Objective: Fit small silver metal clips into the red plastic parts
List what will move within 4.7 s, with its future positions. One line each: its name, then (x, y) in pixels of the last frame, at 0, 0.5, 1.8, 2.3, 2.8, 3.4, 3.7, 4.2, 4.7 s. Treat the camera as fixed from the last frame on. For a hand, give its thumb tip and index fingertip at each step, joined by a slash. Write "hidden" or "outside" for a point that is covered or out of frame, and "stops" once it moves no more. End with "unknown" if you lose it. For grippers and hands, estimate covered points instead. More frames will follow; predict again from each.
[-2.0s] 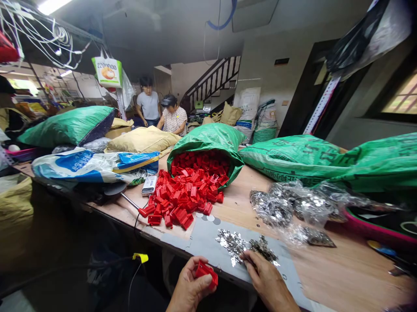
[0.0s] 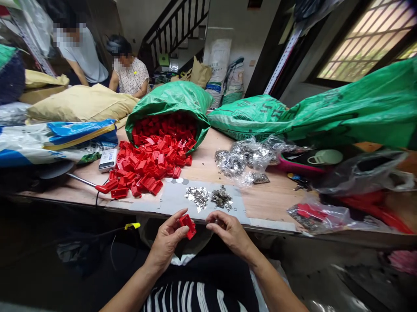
red plastic housing: (188, 226) (188, 227) (189, 223) (187, 222) (190, 226) (188, 219) (182, 213) stops
small yellow-handled screwdriver: hidden hidden hidden (211, 217) (210, 221) (209, 217) (201, 212) (191, 218) (190, 218)
left hand: (188, 226)/(187, 209) (192, 230)/(183, 220) (195, 227)/(192, 214) (192, 227)/(189, 214) (194, 230)/(193, 216) (191, 224)/(192, 212) (184, 217)/(187, 206) stops
right hand: (209, 224)/(208, 223) (233, 208)/(232, 209) (202, 223)/(199, 224) (203, 220)/(200, 221) (197, 221)/(202, 223) (198, 217)/(200, 217) (199, 214)/(193, 210) (193, 218)/(189, 218) (193, 218)/(188, 219)

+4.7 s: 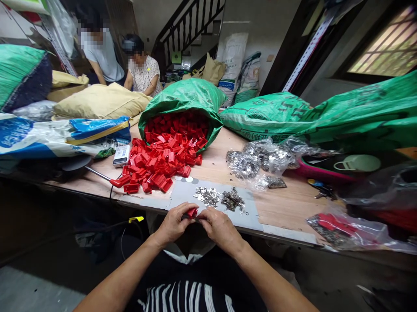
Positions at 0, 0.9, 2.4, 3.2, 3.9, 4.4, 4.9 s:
red plastic housing: (192, 212) (190, 213) (189, 210) (191, 210) (189, 214) (193, 220) (195, 226)
small yellow-handled screwdriver: (199, 219) hidden (206, 214) (202, 217) (204, 215) hidden hidden
left hand: (192, 219)/(199, 207) (196, 219)/(197, 209) (195, 217)/(195, 204) (195, 218)/(198, 205) (198, 220)/(195, 209) (189, 213)/(193, 214) (192, 219)/(191, 224)
right hand: (202, 220)/(196, 219) (202, 218)/(198, 216) (207, 215)/(202, 213) (205, 218)/(200, 218) (204, 216)/(199, 215) (202, 225)/(195, 214) (205, 220)/(196, 220)

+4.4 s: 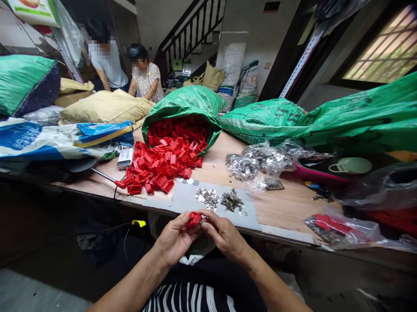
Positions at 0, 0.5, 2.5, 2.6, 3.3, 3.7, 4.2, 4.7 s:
left hand: (190, 212)/(194, 213) (193, 218)/(192, 223) unknown

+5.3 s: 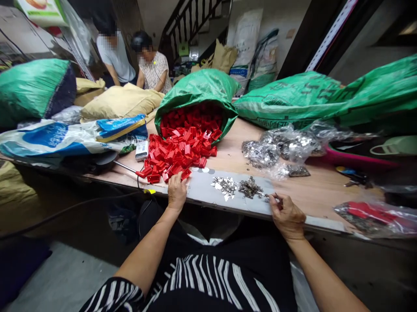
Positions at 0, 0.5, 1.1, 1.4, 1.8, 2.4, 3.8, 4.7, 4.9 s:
red plastic housing: (185, 174) (193, 182) (207, 198) (207, 204) (208, 208) (211, 212) (210, 213) (208, 206) (208, 204)
small yellow-handled screwdriver: (279, 203) (281, 203) hidden hidden hidden (239, 206) (246, 203) (246, 195) (237, 203)
left hand: (185, 179)/(184, 173) (194, 186)/(193, 177) (206, 202)/(208, 193) (206, 208)/(211, 198) (209, 212)/(212, 202) (210, 216)/(215, 205) (213, 218)/(212, 208) (209, 207)/(205, 193) (212, 207)/(210, 193)
right hand: (271, 197)/(274, 196) (272, 196)/(275, 194) (237, 197)/(236, 195) (222, 200)/(217, 199) (221, 206)/(216, 206) (225, 203)/(223, 204) (232, 201)/(232, 201) (237, 192)/(240, 194) (225, 200)/(227, 202)

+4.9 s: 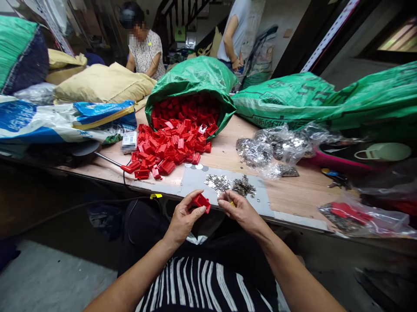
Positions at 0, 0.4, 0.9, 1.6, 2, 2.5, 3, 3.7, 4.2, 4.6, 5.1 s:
red plastic housing: (201, 203) (206, 205) (203, 204) (205, 206) (199, 199) (200, 194) (201, 193) (198, 197) (203, 208) stops
small yellow-handled screwdriver: (231, 202) (225, 208) (226, 210) (221, 204) (219, 200) (211, 200) (209, 199) (221, 196) hidden hidden hidden
left hand: (205, 207)/(203, 191) (210, 211)/(210, 194) (203, 203)/(203, 188) (206, 207)/(206, 191) (207, 205)/(204, 193) (203, 199)/(208, 185) (204, 199)/(208, 187) (205, 202)/(204, 193) (199, 199)/(199, 204) (199, 199)/(204, 203) (197, 199)/(204, 200)
right hand: (219, 199)/(220, 201) (212, 206)/(215, 206) (214, 208)/(216, 207) (212, 216)/(209, 209) (219, 203)/(212, 197) (214, 200)/(208, 199) (213, 200)/(208, 199) (222, 199)/(215, 195) (212, 211)/(202, 200) (215, 209)/(204, 202) (211, 209)/(203, 201)

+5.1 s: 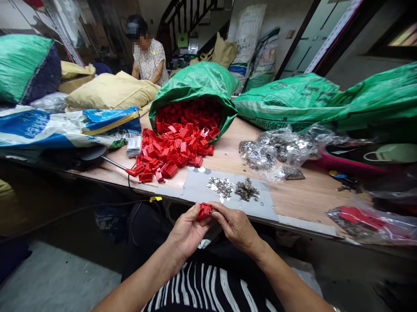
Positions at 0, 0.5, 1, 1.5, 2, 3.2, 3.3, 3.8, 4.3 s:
red plastic housing: hidden hidden hidden hidden (184, 174) (195, 208) (197, 209) (202, 214) (203, 212)
red plastic housing: hidden hidden hidden (162, 170) (180, 174) stops
left hand: (199, 202)/(206, 204) (197, 207)/(198, 210) (196, 213)/(193, 207) (190, 209)/(189, 206) (188, 199)/(187, 195) (199, 211)/(198, 205) (200, 211)/(198, 205) (201, 212)/(199, 204) (204, 214)/(197, 207)
right hand: (213, 213)/(205, 204) (212, 204)/(204, 200) (178, 181)/(175, 170) (178, 176)/(176, 173) (189, 175)/(188, 174) (219, 202)/(217, 203) (231, 199)/(229, 199) (238, 184)/(235, 181) (234, 181)/(233, 182)

